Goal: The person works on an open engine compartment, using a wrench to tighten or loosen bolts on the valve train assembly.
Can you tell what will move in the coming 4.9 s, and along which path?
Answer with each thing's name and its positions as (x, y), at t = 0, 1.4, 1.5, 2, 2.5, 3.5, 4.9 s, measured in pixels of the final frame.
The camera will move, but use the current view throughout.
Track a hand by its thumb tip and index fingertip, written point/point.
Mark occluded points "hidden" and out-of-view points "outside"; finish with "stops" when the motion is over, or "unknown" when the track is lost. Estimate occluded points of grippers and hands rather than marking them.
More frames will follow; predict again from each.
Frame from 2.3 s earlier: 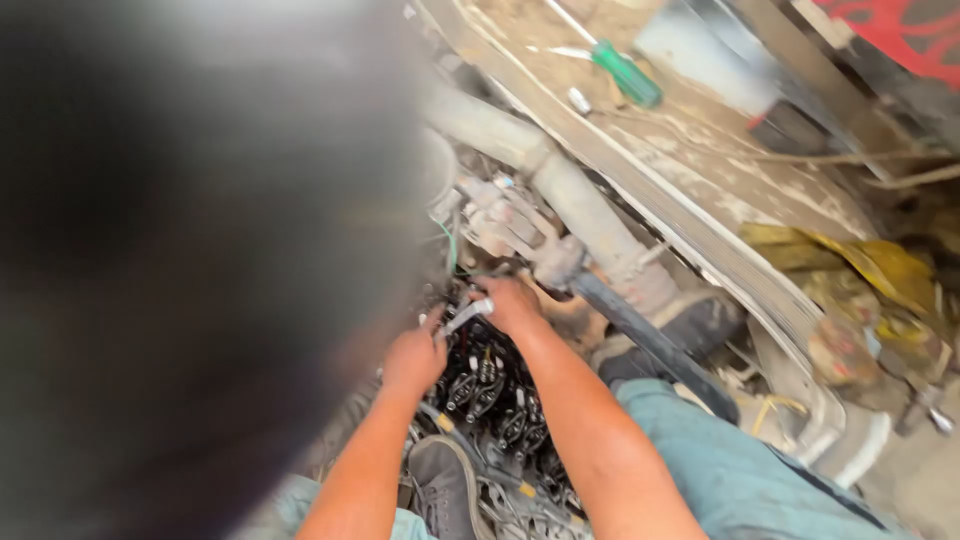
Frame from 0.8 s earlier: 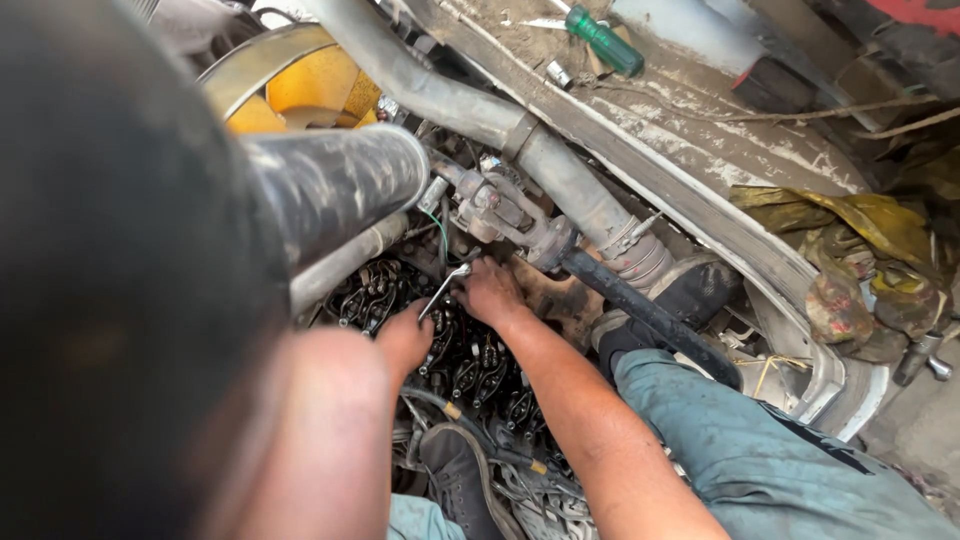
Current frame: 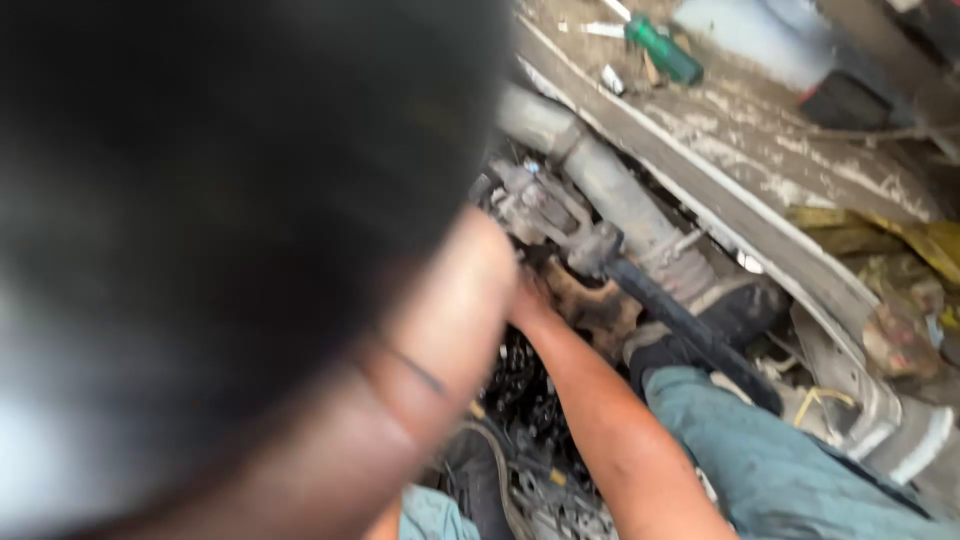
left hand: (391, 297)/(394, 290) (401, 373)/(420, 352) (397, 376)/(415, 357) (399, 368)/(410, 359) (406, 378)/(414, 370) (417, 359)/(412, 352) (407, 381)/(418, 362)
right hand: (483, 287)/(482, 264) (466, 287)/(465, 262) stops

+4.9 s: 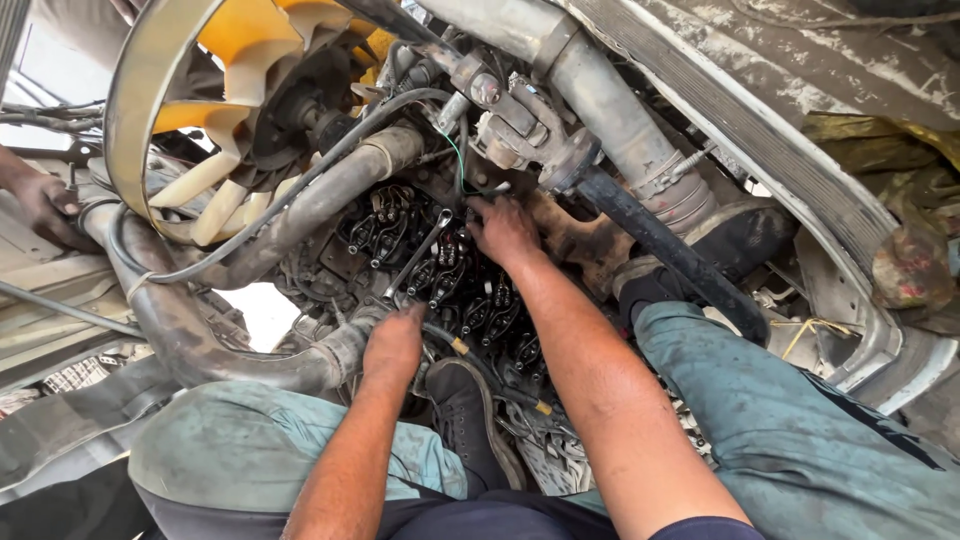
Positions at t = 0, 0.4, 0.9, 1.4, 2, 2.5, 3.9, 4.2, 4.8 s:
left hand: (410, 325)/(422, 306) (405, 326)/(418, 305) (414, 340)/(429, 318) (421, 328)/(422, 310) (419, 320)/(411, 308) (411, 326)/(412, 314) (422, 324)/(422, 317) (427, 321)/(426, 312) (435, 300)/(412, 288)

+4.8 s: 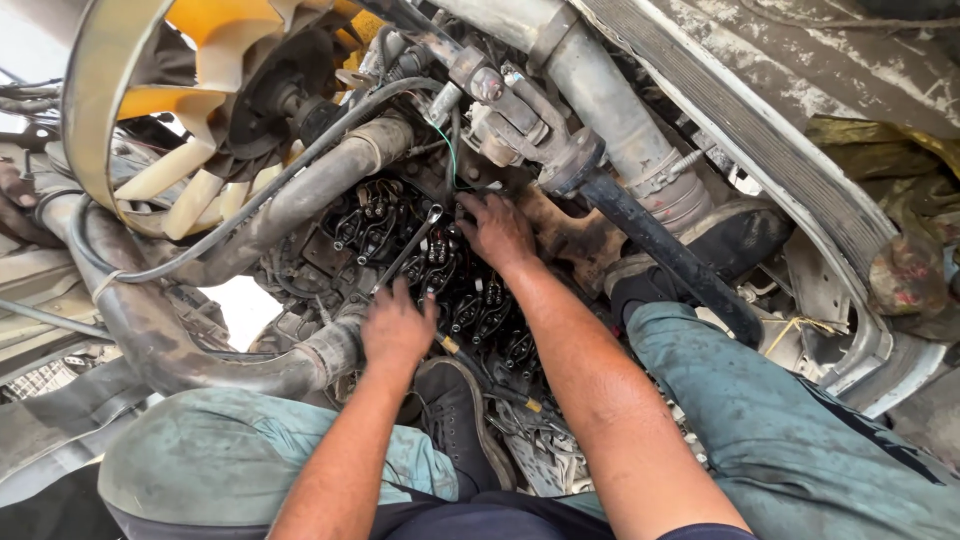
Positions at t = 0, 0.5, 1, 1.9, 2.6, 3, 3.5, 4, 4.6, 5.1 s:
left hand: (425, 300)/(401, 288) (434, 272)/(444, 247) (434, 282)/(444, 236) (437, 260)/(449, 247) (442, 258)/(446, 238) (420, 316)/(395, 328) (422, 334)/(416, 337) (406, 332)/(408, 323) (409, 326)/(408, 319) (405, 323)/(410, 311)
right hand: (459, 223)/(460, 193) (458, 222)/(457, 195) (455, 231)/(451, 215) (457, 227)/(453, 209) (458, 226)/(454, 209) (458, 229)/(455, 213) (457, 228)/(451, 211) (457, 225)/(453, 209) stops

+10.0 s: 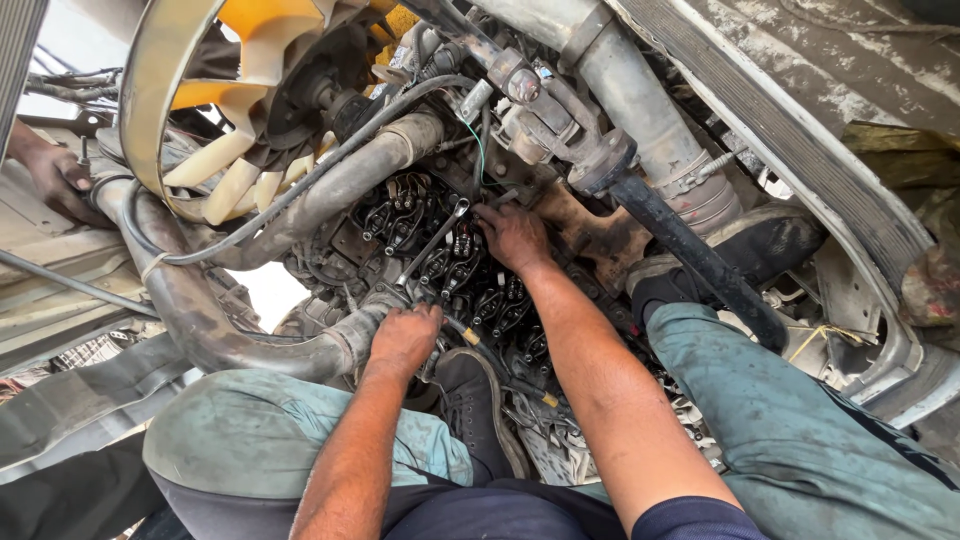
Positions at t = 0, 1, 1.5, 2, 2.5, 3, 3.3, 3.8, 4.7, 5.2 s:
left hand: (428, 324)/(428, 317) (443, 319)/(428, 320) stops

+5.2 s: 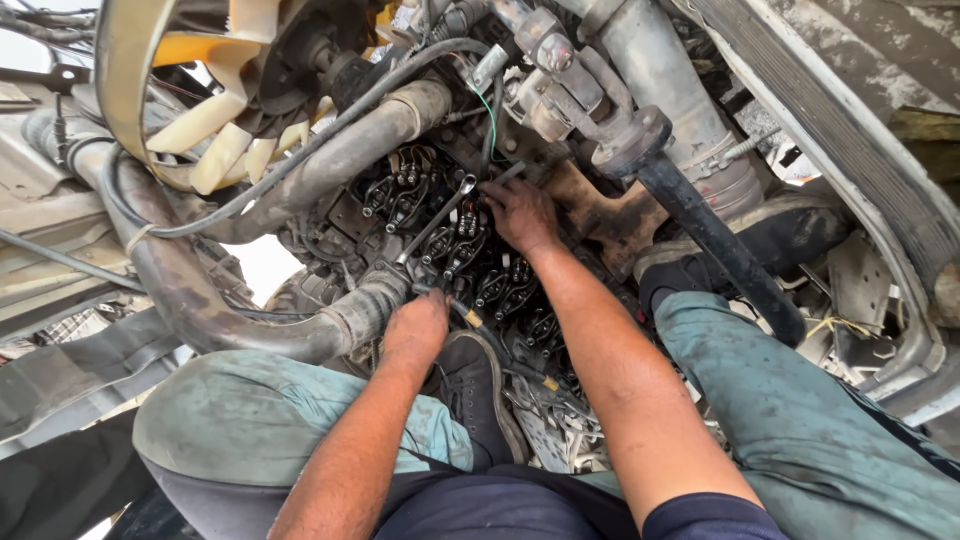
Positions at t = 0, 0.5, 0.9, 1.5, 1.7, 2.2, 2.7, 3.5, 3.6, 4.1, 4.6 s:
left hand: (447, 301)/(434, 306) (453, 299)/(433, 297) (447, 324)/(423, 304) (421, 308)/(405, 293) (426, 308)/(412, 292) (431, 306)/(414, 294) (429, 307)/(413, 291) (430, 308)/(414, 286) (432, 312)/(413, 294) (441, 309)/(424, 302) (442, 310)/(439, 313)

